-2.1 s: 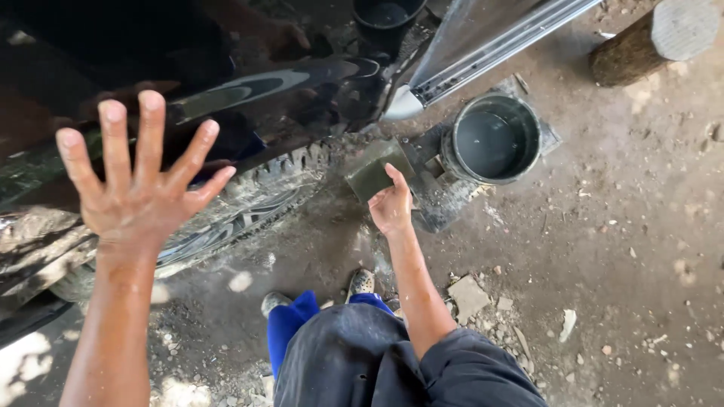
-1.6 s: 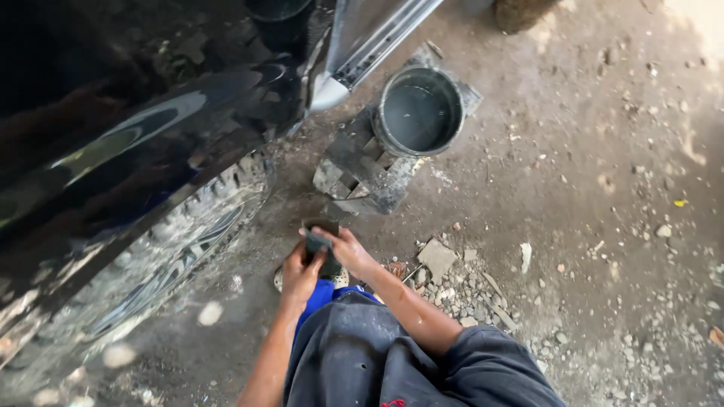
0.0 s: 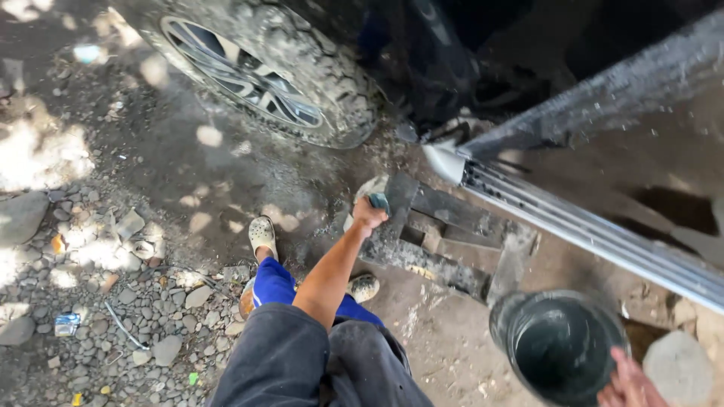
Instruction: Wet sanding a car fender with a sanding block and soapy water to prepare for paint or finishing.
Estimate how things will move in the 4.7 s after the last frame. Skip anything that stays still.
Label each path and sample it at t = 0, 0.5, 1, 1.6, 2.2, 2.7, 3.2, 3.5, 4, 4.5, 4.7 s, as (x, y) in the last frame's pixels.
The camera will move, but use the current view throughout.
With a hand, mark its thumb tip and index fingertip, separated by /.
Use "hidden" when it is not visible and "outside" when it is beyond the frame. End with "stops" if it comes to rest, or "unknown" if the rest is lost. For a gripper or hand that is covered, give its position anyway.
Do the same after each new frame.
gray-green sandpaper sheet: (378, 202) (296, 165) (200, 117) (154, 102) (207, 148) (114, 199) (145, 206) (107, 289) (99, 343) (115, 236) (138, 242)
black plastic bucket: (563, 346) (522, 330) (433, 266) (279, 155) (342, 165) (276, 152) (140, 179) (87, 218) (89, 244) (76, 218) (76, 218)
weathered wooden stool: (441, 235) (357, 202) (247, 166) (189, 144) (170, 166) (80, 217) (95, 224) (28, 247) stops
left hand: (384, 215)/(374, 206) (301, 177)/(294, 165) (200, 128)/(191, 116) (155, 113)/(150, 106) (218, 142)/(210, 152) (132, 194)/(114, 203) (159, 206)/(141, 216) (115, 278)/(110, 289) (106, 329)/(105, 340) (107, 233)/(97, 239) (114, 238)/(125, 236)
right hand: (621, 363)/(611, 356) (588, 330)/(577, 326) unknown

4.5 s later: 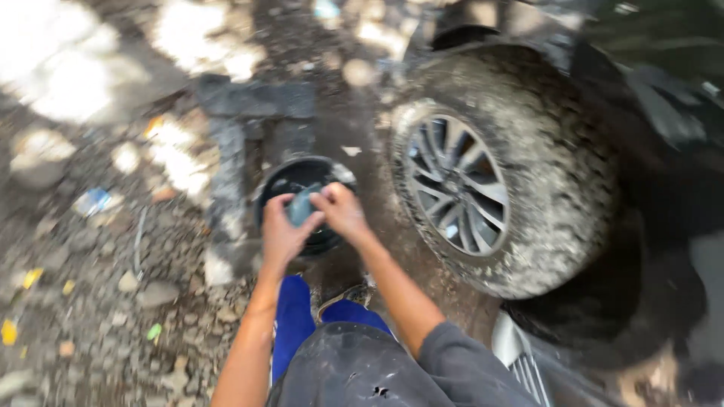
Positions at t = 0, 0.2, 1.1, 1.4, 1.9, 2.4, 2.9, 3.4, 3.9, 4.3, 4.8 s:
gray-green sandpaper sheet: (302, 207) (291, 210) (527, 311) (553, 360) (513, 399) outside (467, 312) (409, 260) (349, 206) (547, 133) outside
left hand: (313, 210)/(288, 197) (281, 192)/(282, 191) (548, 210)/(543, 214) outside outside outside (607, 87)/(622, 34) (311, 218)/(305, 203) (339, 200)/(330, 192) (569, 139)/(542, 143) outside
right hand: (311, 198)/(321, 201) (302, 199)/(308, 193) (538, 317)/(543, 299) (565, 368)/(566, 358) outside/(522, 398) outside (465, 335)/(472, 334) (332, 209)/(331, 204) (375, 217)/(371, 196) (711, 274)/outside outside

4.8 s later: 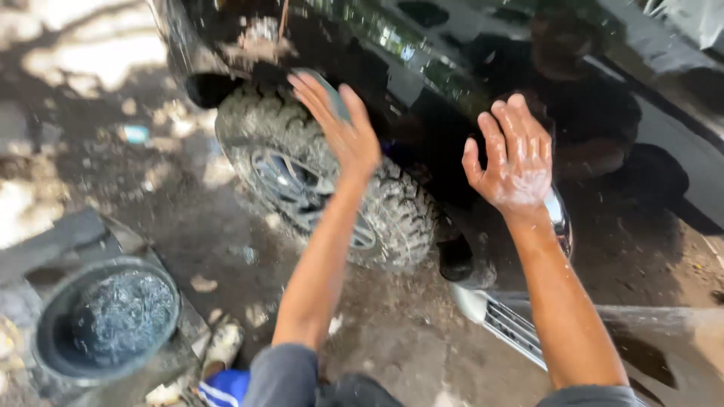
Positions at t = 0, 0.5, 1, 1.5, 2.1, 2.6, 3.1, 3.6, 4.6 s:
gray-green sandpaper sheet: (328, 97) (263, 54) (313, 85) (319, 82) (232, 18) outside (181, 4) (209, 24) outside
left hand: (366, 102)/(314, 83) (290, 51)/(247, 51) (312, 75)/(264, 67) (331, 99)/(285, 74) (280, 35)/(229, 9) (258, 1)/outside (210, 1)/outside outside outside
right hand: (472, 133)/(483, 110) (470, 128)/(482, 106) (466, 121)/(476, 100) (471, 122)/(481, 103) (478, 137)/(488, 117) (480, 137)/(490, 120) (476, 131)/(486, 112) (478, 118)/(490, 99) (477, 117)/(488, 99)

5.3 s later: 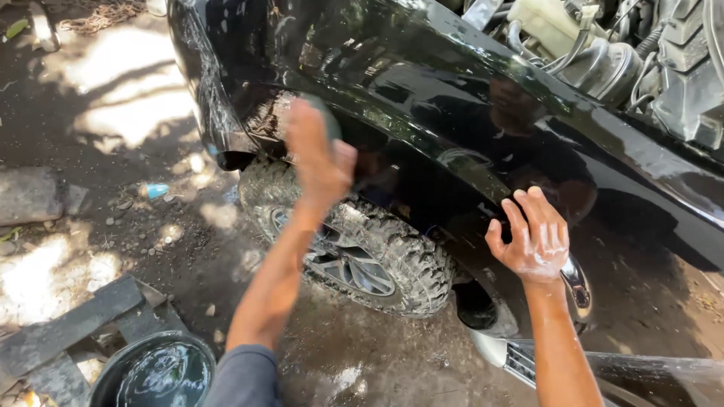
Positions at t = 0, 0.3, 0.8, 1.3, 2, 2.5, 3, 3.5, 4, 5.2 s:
gray-green sandpaper sheet: (321, 120) (390, 175) (362, 177) (343, 158) (361, 164) (322, 151) (267, 124) (354, 139) (391, 145) (288, 289)
left hand: (354, 146)/(320, 109) (393, 174)/(350, 145) (378, 183)/(336, 159) (373, 183)/(339, 155) (372, 173)/(328, 154) (324, 139)/(284, 129) (291, 127)/(258, 122) (359, 142)/(316, 121) (382, 146)/(349, 106) (289, 299)/(298, 281)
right hand: (495, 214)/(506, 200) (497, 209)/(508, 195) (499, 207)/(510, 193) (498, 208)/(508, 193) (497, 206)/(508, 192) (497, 202)/(510, 188) (499, 203)/(509, 188) (495, 201)/(506, 187) (497, 199)/(508, 184) (290, 282)/(300, 267)

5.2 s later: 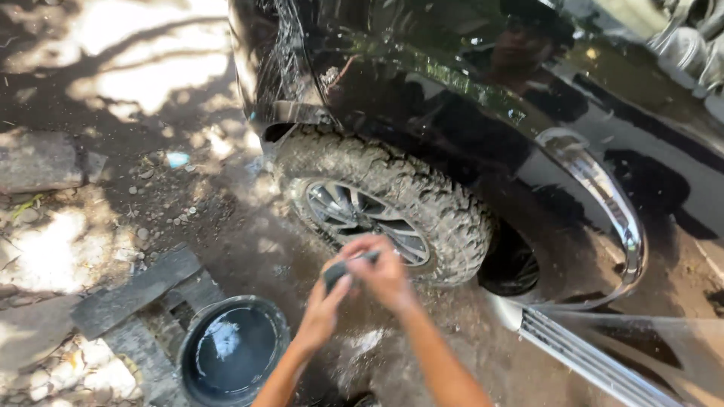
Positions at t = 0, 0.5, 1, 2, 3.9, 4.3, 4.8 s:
gray-green sandpaper sheet: (344, 269) hidden hidden (528, 205) (553, 148) (582, 190) (609, 227)
left hand: (344, 279)/(348, 261) (215, 353)/(224, 352) (179, 327)/(189, 337) (358, 53)/(342, 10) (335, 44)/(320, 14) (328, 35)/(313, 22) (501, 95)/(520, 45)
right hand: (351, 262)/(355, 248) (252, 359)/(250, 342) (221, 364)/(224, 353) (494, 207)/(512, 201) (530, 166)/(564, 154) (547, 191)/(588, 181) (585, 222)/(618, 221)

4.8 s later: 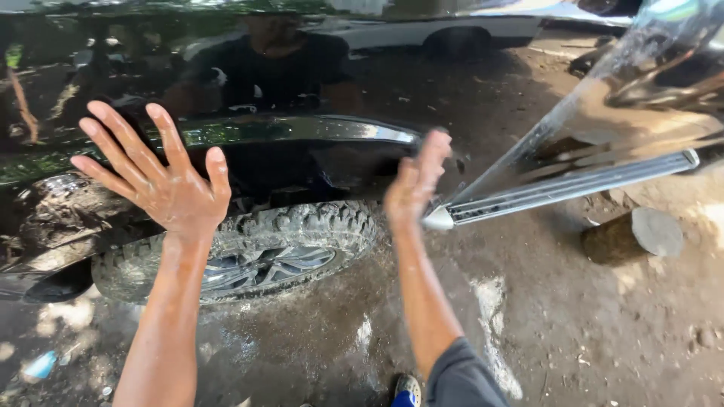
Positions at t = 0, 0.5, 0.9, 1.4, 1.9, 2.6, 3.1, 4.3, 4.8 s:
gray-green sandpaper sheet: (432, 145) (460, 119) (477, 120) (439, 123) (454, 128) (429, 82) (430, 72) (423, 152) (319, 122)
left hand: (204, 148)/(152, 104) (215, 132)/(156, 92) (197, 140)/(131, 105) (190, 133)/(127, 100) (198, 142)/(137, 108) (202, 141)/(138, 107) (197, 144)/(139, 111) unknown
right hand: (411, 157)/(434, 132) (418, 145)/(442, 115) (447, 151)/(459, 123) (419, 158)/(420, 130) (430, 160)/(434, 136) (393, 123)/(407, 86) (385, 114)/(406, 73) (404, 170)/(424, 141) (332, 153)/(325, 114)

